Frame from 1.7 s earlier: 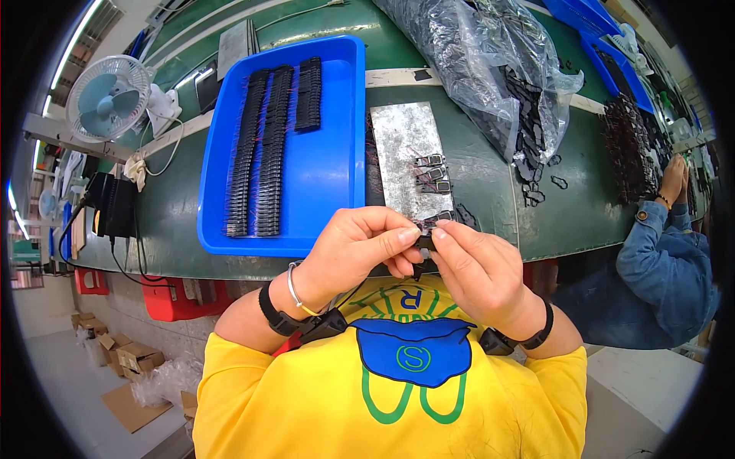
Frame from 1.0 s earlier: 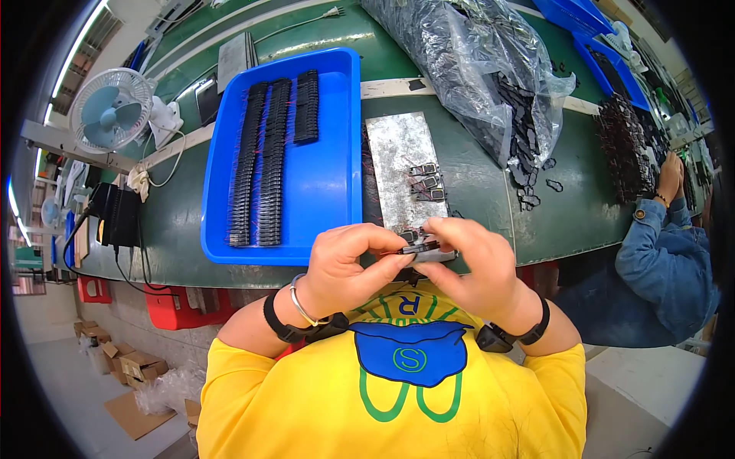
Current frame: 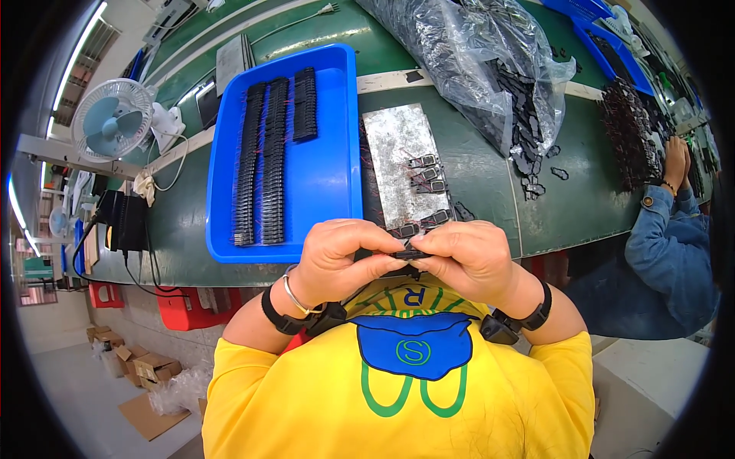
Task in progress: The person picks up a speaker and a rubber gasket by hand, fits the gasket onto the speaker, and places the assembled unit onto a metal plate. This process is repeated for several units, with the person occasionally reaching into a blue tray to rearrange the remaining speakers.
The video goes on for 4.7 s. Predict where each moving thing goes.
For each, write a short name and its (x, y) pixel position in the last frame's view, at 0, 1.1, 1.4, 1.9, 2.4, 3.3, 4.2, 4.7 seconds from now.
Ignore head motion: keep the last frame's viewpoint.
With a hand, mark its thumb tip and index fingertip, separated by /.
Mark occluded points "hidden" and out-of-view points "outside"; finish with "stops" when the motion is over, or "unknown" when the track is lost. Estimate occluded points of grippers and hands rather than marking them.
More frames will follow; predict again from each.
small black speaker with gasket: (411, 252) (413, 244) (402, 251) (413, 246) (411, 258) (417, 250) (384, 269) (295, 142)
left hand: (397, 265)/(395, 248) (401, 263)/(396, 245) (390, 258)/(390, 248) (376, 233)/(377, 231) (403, 263)/(405, 251) (409, 260)/(406, 250) (345, 265)/(346, 257) (286, 149)/(285, 140)
right hand: (416, 263)/(417, 244) (416, 260)/(419, 244) (407, 266)/(407, 252) (401, 262)/(407, 253) (416, 269)/(417, 256) (424, 262)/(417, 245) (397, 290)/(394, 262) (524, 225)/(525, 219)

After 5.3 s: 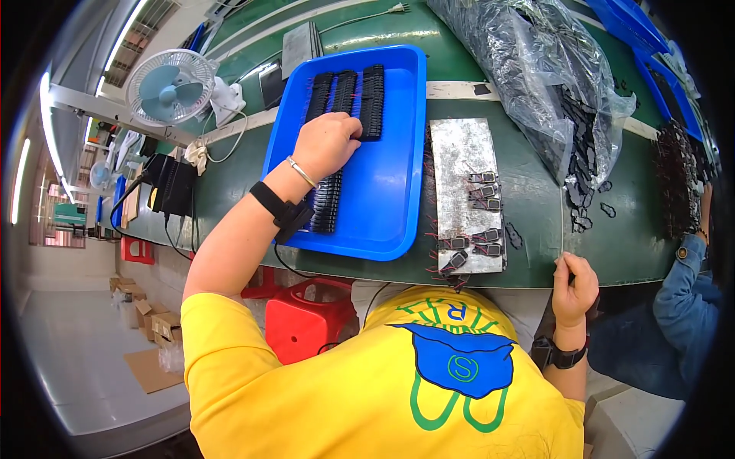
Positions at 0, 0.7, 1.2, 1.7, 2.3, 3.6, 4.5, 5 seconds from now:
small black wired speaker: (456, 262) (456, 262) (456, 262) (456, 262) (447, 266) (462, 277) (477, 268) (467, 265)
left hand: (356, 143)/(353, 135) (379, 163)/(355, 108) (379, 160)/(354, 93) (426, 290)/(428, 256) (438, 275)/(438, 260) (448, 292)/(453, 250) (453, 263)/(461, 257) (458, 282)/(468, 276)
right hand: (561, 260)/(565, 256) (562, 258)/(565, 255) (561, 260)/(564, 255) (509, 279)/(515, 271) (464, 274)/(460, 256) (473, 286)/(483, 268) (475, 275)/(482, 250) (475, 279)/(478, 257)

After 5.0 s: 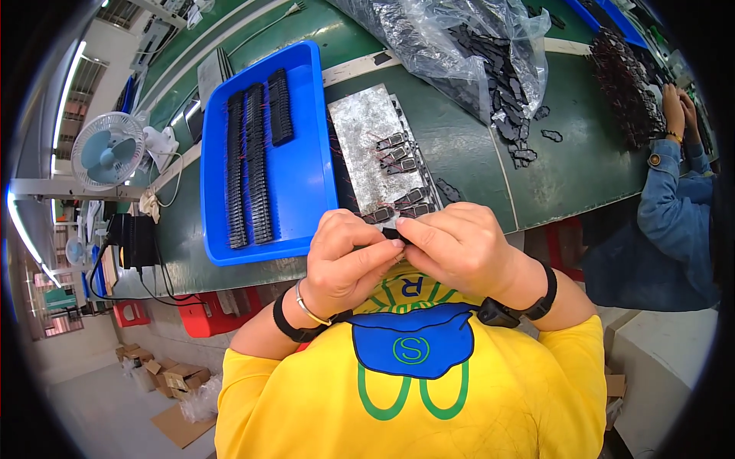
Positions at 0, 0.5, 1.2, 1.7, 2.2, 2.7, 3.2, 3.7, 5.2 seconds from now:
small black wired speaker: (393, 234) (399, 232) (396, 234) (387, 234) (389, 225) (394, 228) (392, 233) (399, 229) (372, 221)
left hand: (395, 254)/(397, 245) (390, 249)/(383, 233) (385, 239)/(385, 235) (385, 246)/(385, 242) (390, 245)/(385, 215) (388, 229)/(383, 211) (378, 226)/(384, 226) (378, 223)/(391, 224) (337, 219)/(348, 214)
right hand: (413, 246)/(400, 223) (408, 242)/(403, 212) (407, 241)/(398, 220) (408, 244)/(399, 231) (410, 239)/(406, 228) (412, 243)/(407, 226) (414, 245)/(407, 233) (410, 238)/(411, 226) (531, 168)/(527, 151)

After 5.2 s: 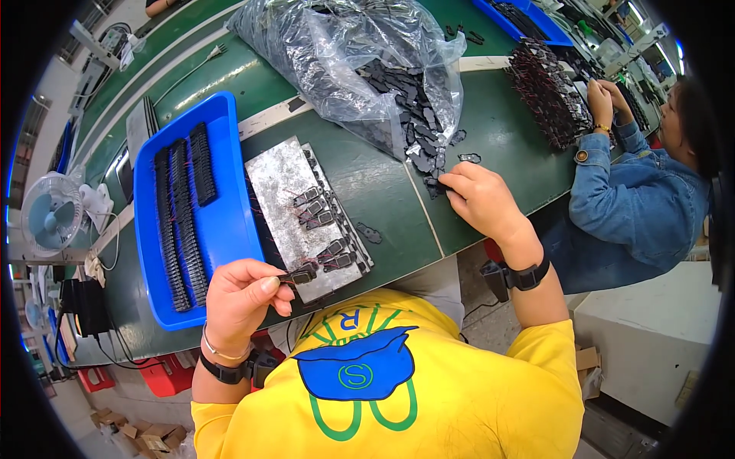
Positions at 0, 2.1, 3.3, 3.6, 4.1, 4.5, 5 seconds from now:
small black wired speaker: (299, 277) (317, 278) (309, 294) (313, 295) (315, 290) (313, 293) (312, 283)
black rubber gasket: (441, 186) (308, 282) (296, 297) (301, 298) (302, 294) (300, 297) (299, 287)
left hand: (266, 279)/(276, 273) (300, 277)/(315, 274) (310, 300)/(302, 292) (306, 305)/(299, 296) (306, 300)/(301, 287) (306, 303)/(302, 292) (311, 295)/(309, 283)
right hand: (451, 193)/(445, 178) (343, 282)/(325, 269) (329, 291)/(311, 281) (329, 308)/(317, 278) (326, 302)/(322, 281) (322, 304)/(319, 288) (337, 292)/(319, 272)

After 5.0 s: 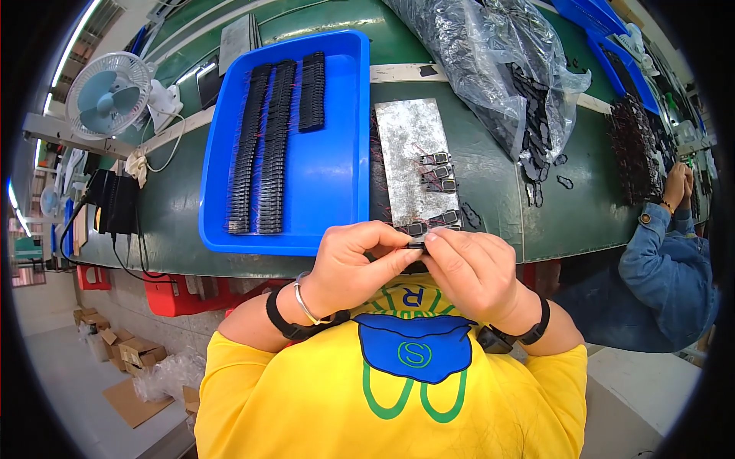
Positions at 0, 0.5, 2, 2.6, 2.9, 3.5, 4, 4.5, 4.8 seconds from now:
small black wired speaker: (416, 244) (415, 250) (418, 248) (419, 242) (417, 253) (419, 257) stops
black rubber gasket: (418, 243) (418, 250) (425, 250) (432, 256) (422, 253) (422, 256) stops
left hand: (407, 257)/(410, 244) (400, 259)/(409, 246) (391, 248)/(403, 243) (391, 241)/(399, 241) (399, 252)/(408, 247) (400, 259)/(411, 255) (399, 258)/(412, 258) (404, 262)/(415, 258) (410, 270)/(411, 258)

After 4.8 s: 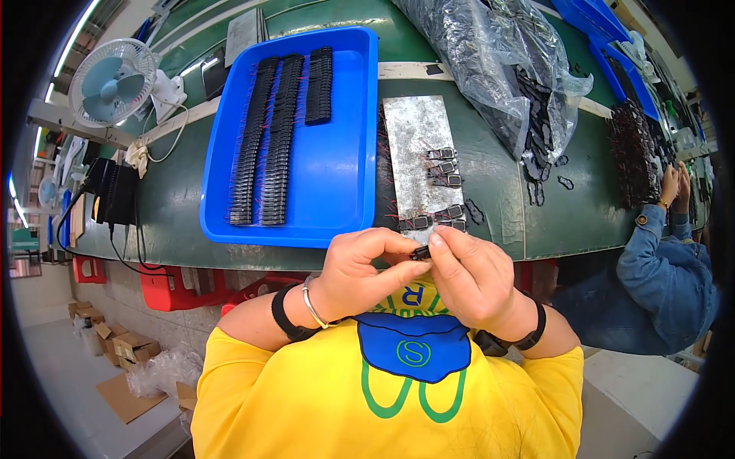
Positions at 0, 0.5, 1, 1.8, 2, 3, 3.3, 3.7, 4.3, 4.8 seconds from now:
left hand: (415, 264)/(416, 251) (400, 263)/(398, 249) (406, 266)/(405, 252) (419, 274)/(418, 258) (419, 269)/(418, 253) (420, 269)/(419, 253) (419, 272)/(417, 255) (411, 264)/(416, 253) (421, 269)/(424, 250) (406, 253)/(403, 240)
right hand: (440, 257)/(437, 237) (424, 270)/(427, 235) (425, 273)/(432, 254) (429, 273)/(438, 261) (429, 270)/(438, 256) (427, 262)/(433, 249) (426, 271)/(433, 261) (425, 267)/(433, 260) (426, 268)/(434, 261) (418, 266)/(428, 249)

